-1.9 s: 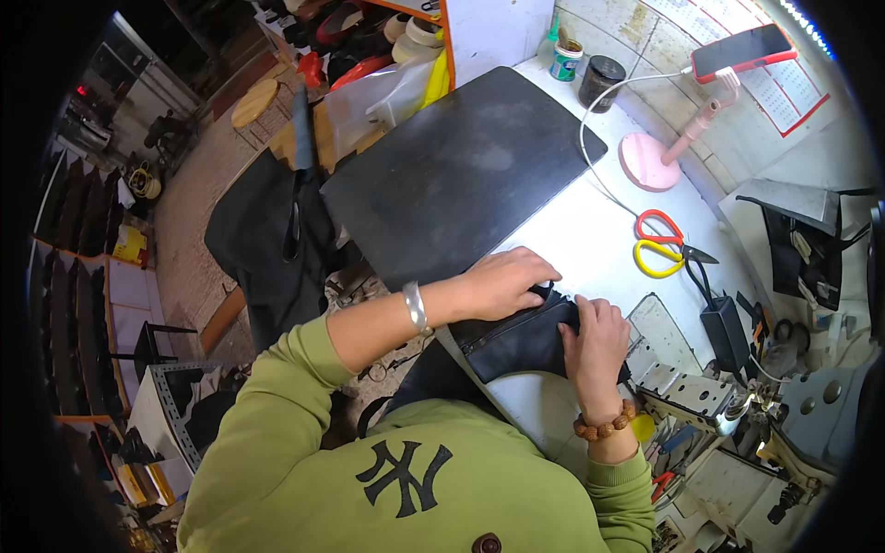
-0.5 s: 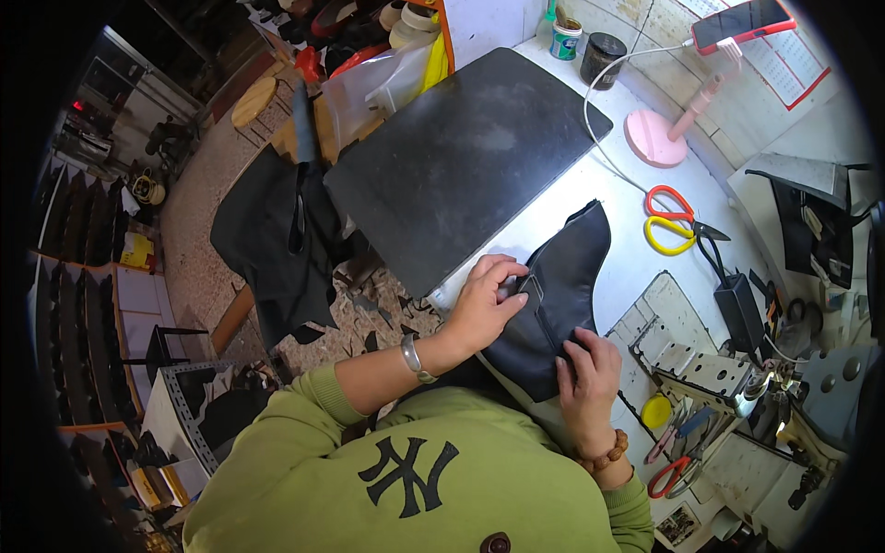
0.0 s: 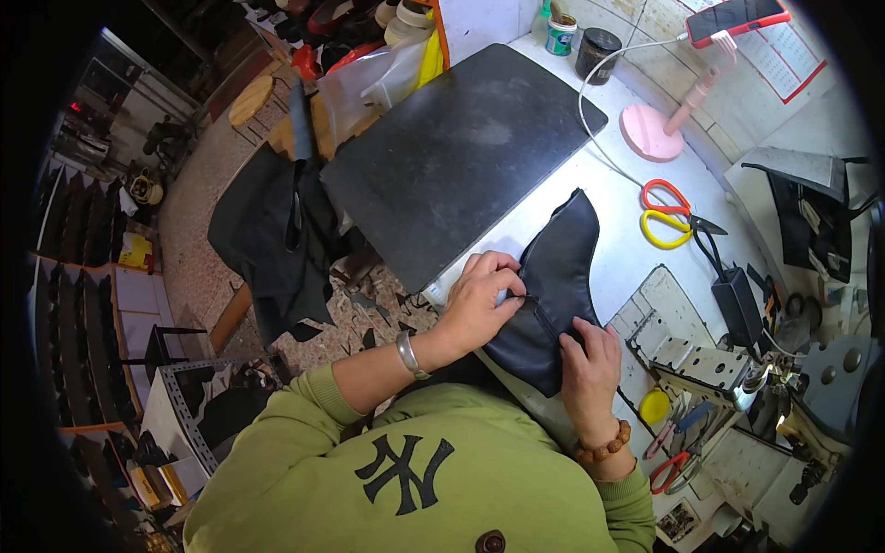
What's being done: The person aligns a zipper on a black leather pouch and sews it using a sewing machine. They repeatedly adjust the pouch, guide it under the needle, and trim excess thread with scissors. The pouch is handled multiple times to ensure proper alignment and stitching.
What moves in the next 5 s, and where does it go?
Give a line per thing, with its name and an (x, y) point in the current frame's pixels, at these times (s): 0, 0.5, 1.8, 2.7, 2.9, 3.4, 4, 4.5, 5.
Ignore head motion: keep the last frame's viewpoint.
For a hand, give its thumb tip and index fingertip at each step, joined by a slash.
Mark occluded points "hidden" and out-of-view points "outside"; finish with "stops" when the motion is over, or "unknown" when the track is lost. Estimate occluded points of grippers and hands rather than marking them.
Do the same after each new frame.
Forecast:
black leather zippered pouch piece: (550, 299) (544, 292) (545, 308) (547, 314) (544, 313) (540, 309) (552, 286) (553, 283) (565, 285)
left hand: (514, 300)/(515, 290) (507, 340)/(519, 330) (517, 338)/(526, 313) (516, 332)/(526, 312) (519, 310)/(526, 293) (528, 296)/(538, 275) (511, 277)/(513, 258) (514, 307)/(509, 284) (530, 324)/(534, 293)
right hand: (570, 349)/(567, 338) (533, 293)/(529, 267) (558, 295)/(551, 285) (573, 315)/(566, 308) (567, 314)/(562, 304) (551, 303)/(547, 295) (539, 324)/(534, 303) (540, 321)/(536, 302) (549, 317)/(544, 302)

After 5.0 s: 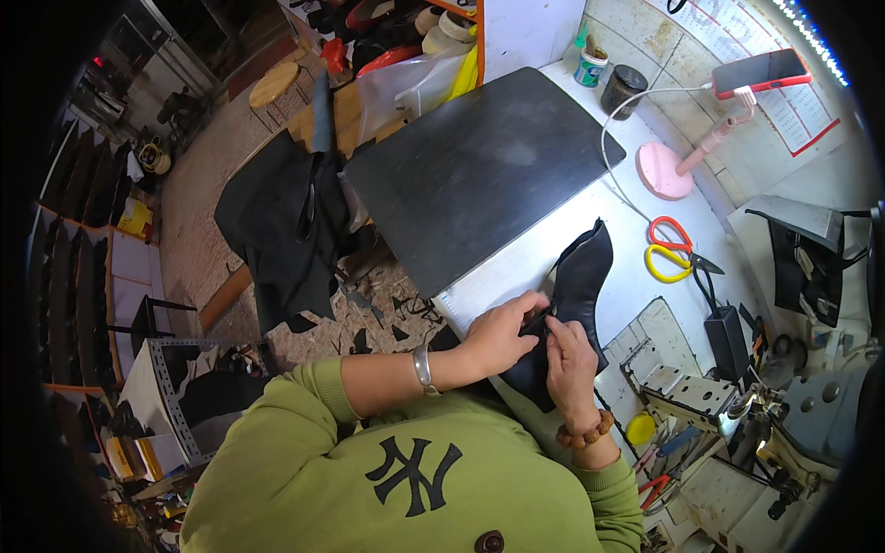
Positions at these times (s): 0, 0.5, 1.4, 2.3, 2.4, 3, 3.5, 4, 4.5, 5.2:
black leather zippered pouch piece: (570, 307) (566, 347) (557, 393) (557, 388) (568, 375) (564, 369) (557, 384) (543, 386) (548, 376) (533, 375)
left hand: (532, 340)/(539, 311) (510, 348)/(540, 347) (512, 400)/(518, 396) (508, 402)/(517, 396) (510, 400)/(524, 395) (506, 394)/(522, 385) (509, 415)/(520, 404) (501, 422)/(511, 416) (515, 400)/(531, 386) (552, 336)/(566, 318)
right hand: (551, 335)/(548, 320) (593, 370)/(597, 344) (569, 431)/(578, 412) (580, 416)/(591, 394) (557, 431)/(570, 418) (569, 421)/(567, 409) (554, 429)/(558, 425) (565, 389)/(576, 393) (563, 381)/(574, 382) (587, 349)/(592, 335)

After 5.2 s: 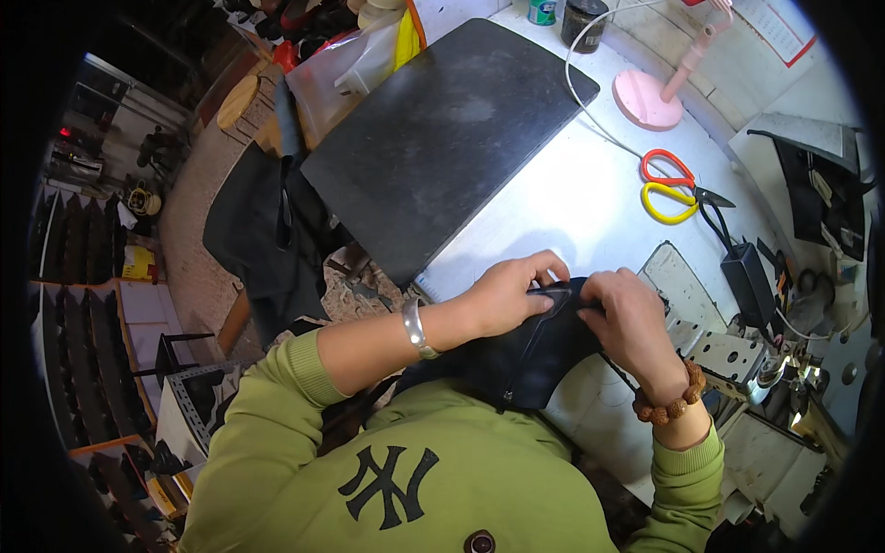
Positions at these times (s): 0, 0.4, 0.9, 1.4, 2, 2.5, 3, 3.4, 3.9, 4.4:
left hand: (547, 304)/(560, 282) (536, 343)/(544, 333) (538, 331)/(540, 316) (546, 299)/(548, 292) (549, 296)/(563, 285) (543, 292)/(556, 289) (545, 328)/(558, 305) (545, 322)/(547, 302) (548, 322)/(544, 308) (560, 313)/(545, 314)
right hand: (587, 315)/(591, 298) (579, 309)/(583, 308) (572, 316)/(578, 310) (563, 311)/(569, 304) (568, 314)/(571, 308) (563, 329)/(562, 320) (572, 308)/(572, 303) (574, 302)/(584, 295) (583, 344)/(579, 338) (584, 313)/(587, 304)

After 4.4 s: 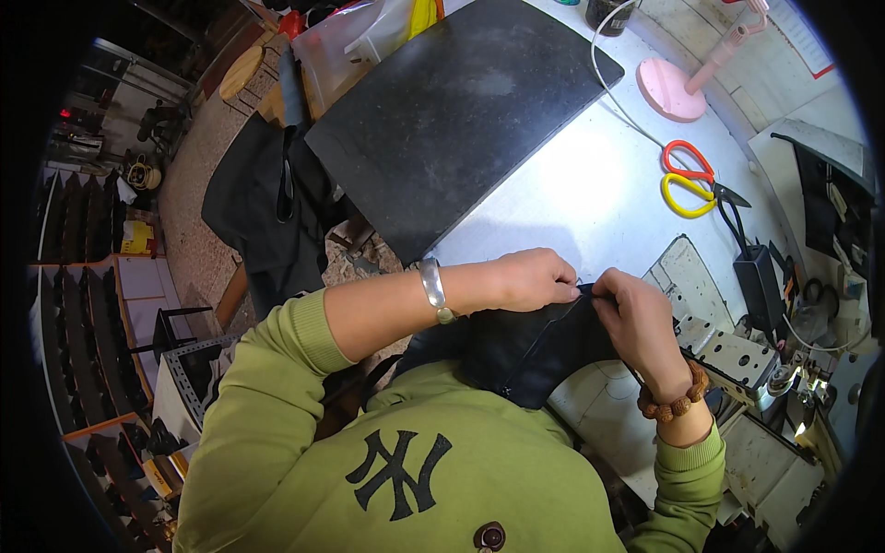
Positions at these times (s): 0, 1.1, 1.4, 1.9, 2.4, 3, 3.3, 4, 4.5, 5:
black leather zippered pouch piece: (534, 346) (579, 314) (591, 297) (589, 291) (610, 345) (605, 496) (620, 451) (684, 474) (700, 433) (711, 416)
left hand: (572, 301)/(556, 300) (567, 288)/(574, 292) (559, 308)/(565, 297) (551, 296)/(557, 281) (595, 329)/(603, 317) (619, 490)/(631, 488) (648, 469)/(656, 467) (700, 434)/(709, 426) (730, 378)/(746, 349) (752, 346)/(762, 326)
right hand: (598, 303)/(602, 294) (633, 334)/(631, 319) (543, 366)/(566, 334) (535, 366)/(551, 341) (639, 428)/(667, 417) (664, 490)/(710, 468) (649, 478)/(673, 480) (719, 478)/(724, 468) (743, 415)/(755, 401) (749, 419)/(755, 393)

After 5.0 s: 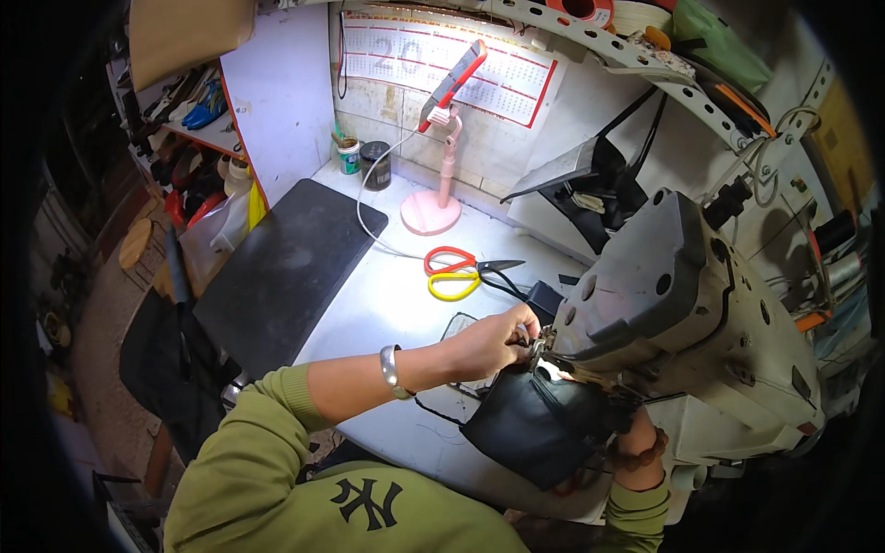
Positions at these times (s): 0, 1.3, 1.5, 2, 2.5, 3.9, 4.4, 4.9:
left hand: (528, 354)/(530, 336) (527, 377)/(527, 370) (527, 377)/(529, 369) (527, 379)/(533, 363) (524, 372)/(530, 365) (524, 369)/(525, 382) (522, 372)/(528, 376) (520, 368)/(527, 373)
right hand: (591, 405)/(581, 385) (547, 400)/(550, 385) (552, 381)/(555, 371) (542, 371)/(544, 360) (540, 394)/(538, 393) (561, 378)/(562, 361) (581, 380)/(571, 354) (609, 421)/(614, 417)

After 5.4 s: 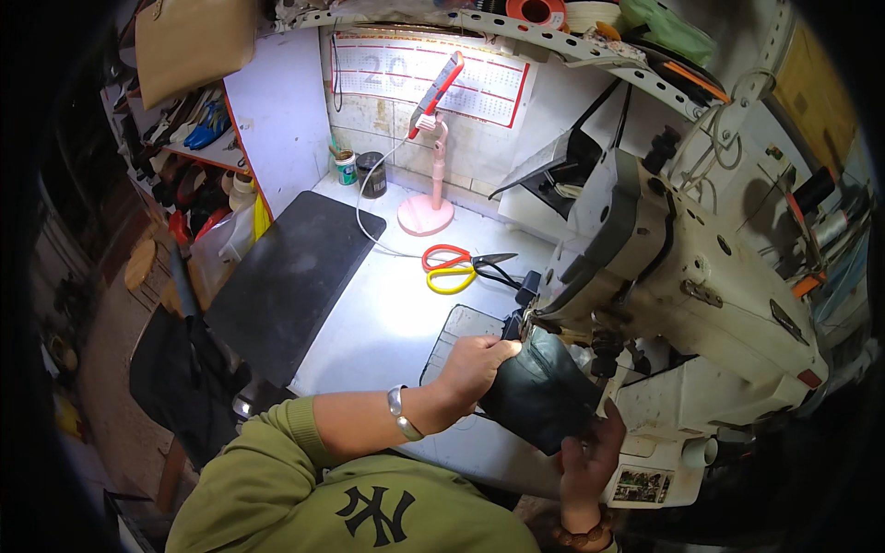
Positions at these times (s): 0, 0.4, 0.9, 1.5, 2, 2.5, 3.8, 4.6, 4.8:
left hand: (517, 343)/(526, 355) (522, 347)/(527, 364) (520, 351)/(527, 366) (518, 353)/(525, 364) (516, 354)/(524, 362) (515, 355)/(522, 364) (509, 353)/(508, 341) (514, 343)/(507, 329) (509, 343)/(507, 331)
right hand: (565, 436)/(604, 401) (570, 425)/(585, 394) (846, 373)/(855, 361) (835, 363)/(837, 352) (822, 400)/(821, 392) (837, 375)/(841, 365) (605, 459)/(655, 422) (546, 422)/(565, 391) (551, 421)/(567, 389)

